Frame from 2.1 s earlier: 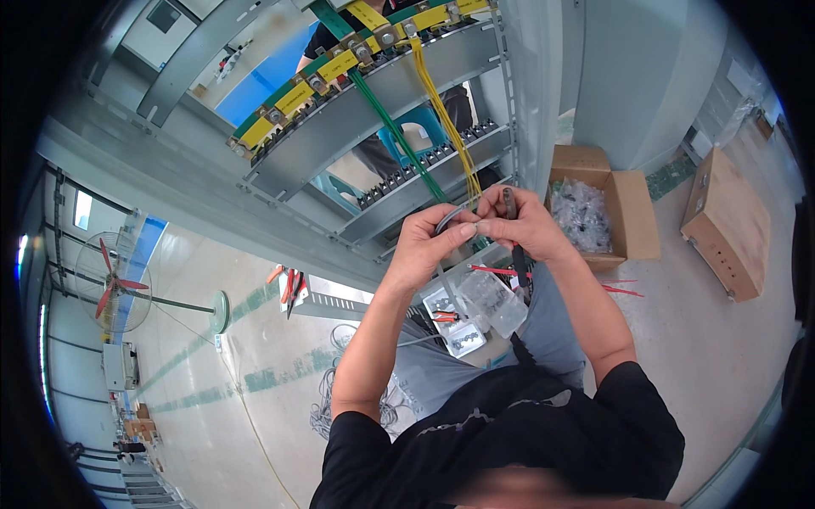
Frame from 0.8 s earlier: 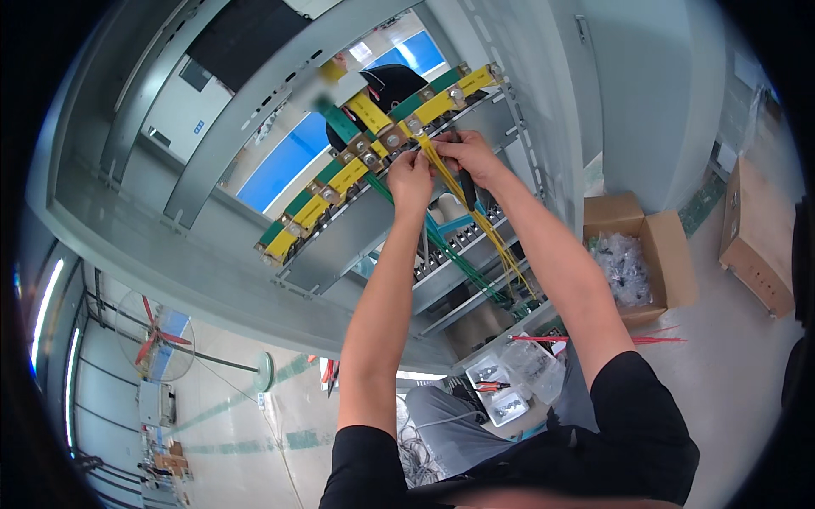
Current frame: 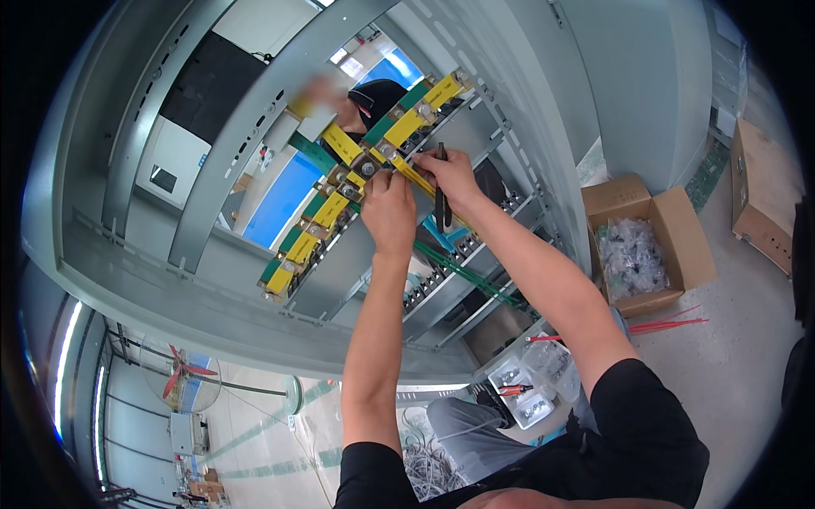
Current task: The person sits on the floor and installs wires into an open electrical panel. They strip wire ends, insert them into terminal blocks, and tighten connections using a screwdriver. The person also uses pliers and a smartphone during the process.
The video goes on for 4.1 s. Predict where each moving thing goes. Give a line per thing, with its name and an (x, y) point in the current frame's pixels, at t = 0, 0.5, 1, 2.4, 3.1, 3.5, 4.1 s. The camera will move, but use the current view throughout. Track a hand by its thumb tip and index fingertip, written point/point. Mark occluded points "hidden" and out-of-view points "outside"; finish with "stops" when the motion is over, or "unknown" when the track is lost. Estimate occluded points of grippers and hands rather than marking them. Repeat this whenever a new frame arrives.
black-handled cutting pliers: (441, 193) (440, 193) (437, 192) (448, 186) (435, 221) (426, 230) (452, 157)
short gray plastic strip: (402, 167) (402, 164) (400, 163) hidden (406, 214) (394, 214) (387, 186)
left hand: (403, 178)/(399, 177) (399, 178)/(393, 173) (400, 178)/(394, 172) (413, 178)/(404, 172) (395, 223)/(403, 217) (396, 227)/(394, 227) (364, 238)/(355, 237)
right hand: (414, 154)/(417, 158) (414, 154)/(418, 159) (412, 151)/(417, 158) (416, 148)/(421, 159) (408, 207)/(421, 205) (388, 200)/(397, 205) (433, 164)/(431, 154)

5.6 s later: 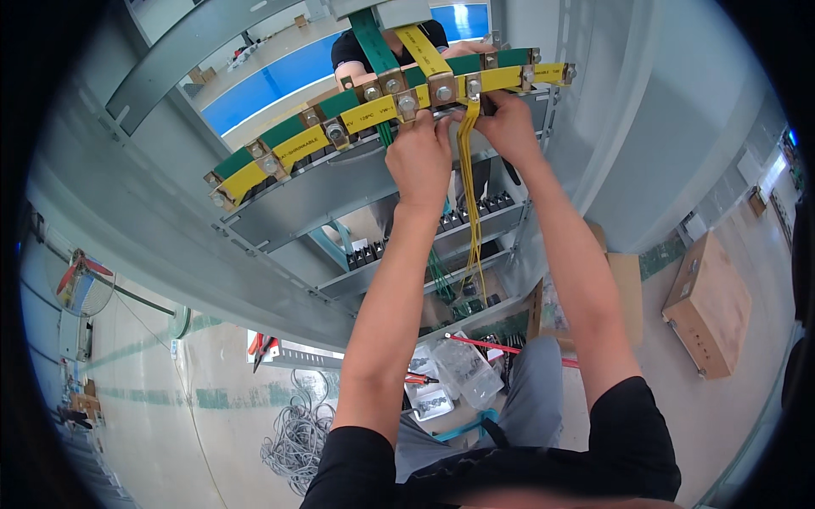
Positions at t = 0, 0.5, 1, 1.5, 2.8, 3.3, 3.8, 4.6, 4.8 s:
black-handled cutting pliers: (502, 148) (503, 146) (496, 124) (488, 112) hidden hidden (437, 211) (422, 185) (418, 175)
short gray plastic strip: (446, 115) (449, 111) (450, 111) (446, 113) (410, 124) (412, 125) (393, 132) stops
left hand: (444, 119)/(430, 125) (445, 118)/(432, 125) (443, 121)/(432, 125) (440, 121)/(428, 119) (370, 159)/(360, 144) (371, 150)/(359, 142) (365, 155)/(358, 150) stops
right hand: (457, 115)/(468, 95) (460, 113)/(471, 93) (460, 114)/(470, 96) (462, 112)/(467, 98) (447, 117)/(460, 94) (446, 119)/(460, 98) (437, 143)/(427, 159) (440, 113)/(427, 126) (439, 106)/(428, 119)

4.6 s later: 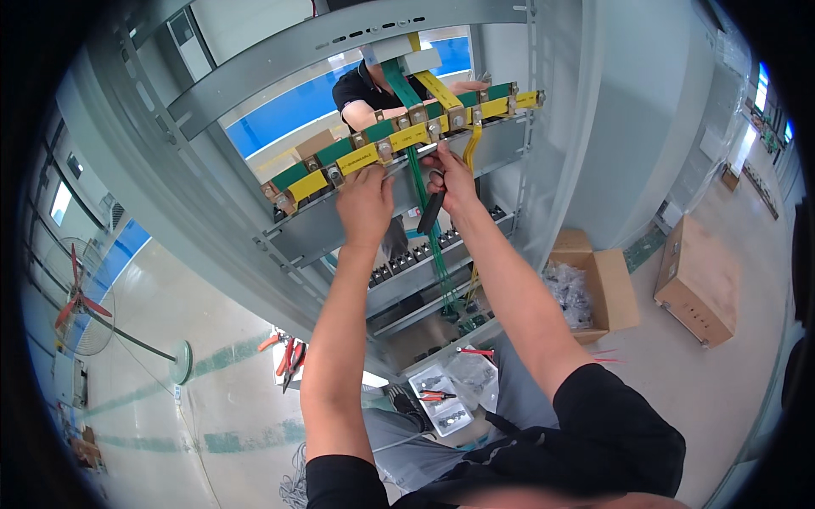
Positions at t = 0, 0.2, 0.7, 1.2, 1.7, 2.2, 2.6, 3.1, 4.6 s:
right hand: (443, 140)/(433, 152) (442, 135)/(433, 147) (441, 139)/(430, 151) (435, 142)/(427, 155) (430, 143)/(423, 157) (422, 150)/(418, 161) (418, 150)/(416, 162) (416, 149)/(415, 162) (411, 156)/(416, 168)

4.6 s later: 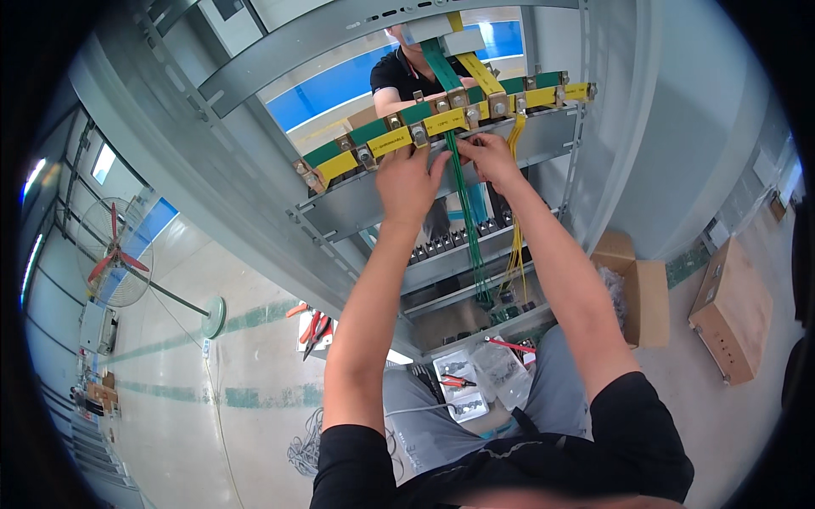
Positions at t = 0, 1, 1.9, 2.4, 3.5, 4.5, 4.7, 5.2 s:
black-handled cutting pliers: hidden hidden (511, 234) (541, 325) (532, 328) (538, 347) stops
left hand: (439, 157)/(427, 147) (441, 147)/(423, 143) (439, 147)/(413, 137) (433, 147)/(414, 143) (434, 148)/(412, 145) (428, 148)/(403, 147) (419, 154)/(402, 153) (417, 155)/(399, 152)
right hand: (453, 139)/(459, 152) (451, 142)/(456, 155) (496, 184)/(491, 189) (533, 306)/(529, 313) (521, 311)/(522, 319) (520, 320)/(521, 327) stops

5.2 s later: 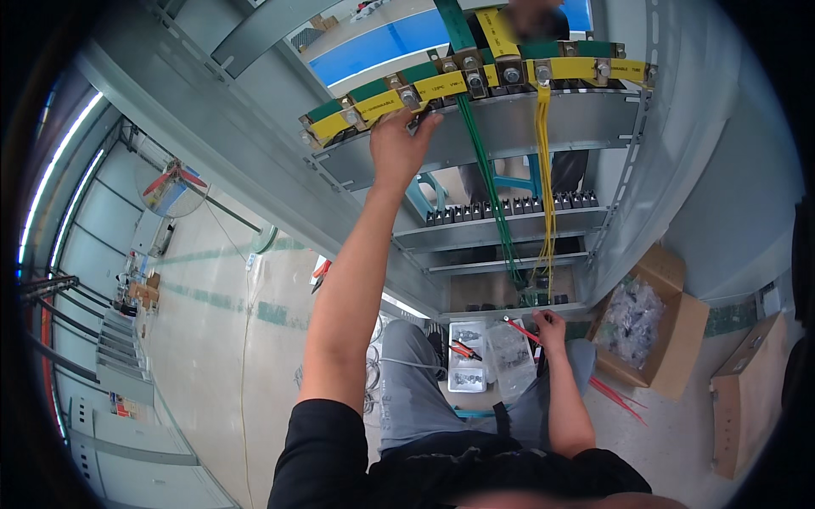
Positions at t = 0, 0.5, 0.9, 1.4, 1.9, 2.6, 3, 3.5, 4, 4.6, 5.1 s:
black-handled cutting pliers: (542, 351) (544, 350) (543, 348) (545, 349) (545, 348) (545, 348) (545, 347) (545, 349) (546, 346) (547, 349) (534, 337)
left hand: (439, 117)/(422, 111) (435, 119)/(419, 111) (432, 119)/(419, 112) (430, 119)/(422, 110) (422, 123)/(415, 113) (425, 121)/(415, 110) (418, 123)/(411, 112) (420, 124)/(413, 113) (415, 125)/(407, 113) (412, 122)/(401, 111) (493, 291)/(485, 271)
right hand: (535, 310)/(534, 322) (537, 310)/(536, 321) (538, 307)/(537, 318) (538, 309)/(535, 318) (541, 307)/(538, 316) (537, 311)/(536, 322) (542, 307)/(539, 315) (540, 312)/(537, 323) (542, 308)/(540, 318) (545, 310)/(543, 320) (548, 296)/(533, 302)

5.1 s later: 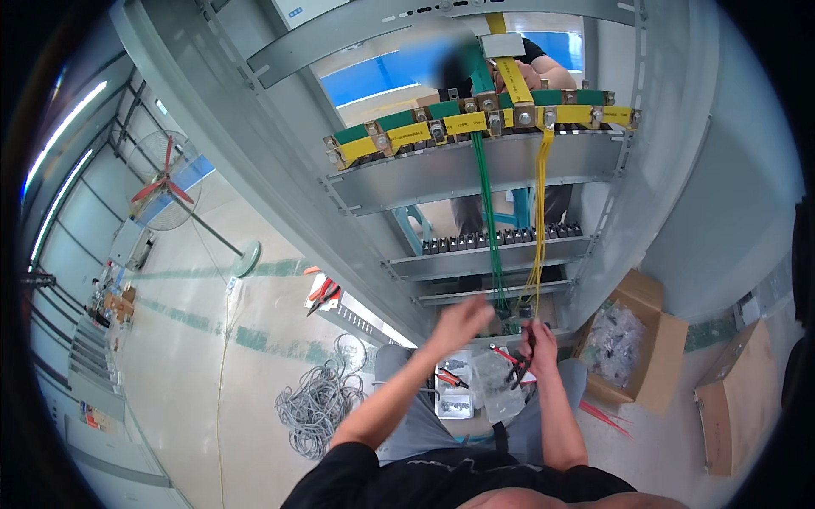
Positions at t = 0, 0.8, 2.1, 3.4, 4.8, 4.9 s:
black-handled cutting pliers: (526, 356) (452, 217) (525, 180) (548, 168) (503, 271) (486, 323)
left hand: (490, 312)/(480, 296) (294, 184)/(267, 164) (238, 123)/(179, 121) (231, 128)/(175, 127) (259, 154)/(208, 144) (295, 224)/(253, 205)
right hand: (538, 317)/(524, 324) (434, 222)/(443, 216) (518, 183)/(507, 182) (551, 168)/(548, 179) (507, 264)/(495, 283) (480, 324)/(481, 340)

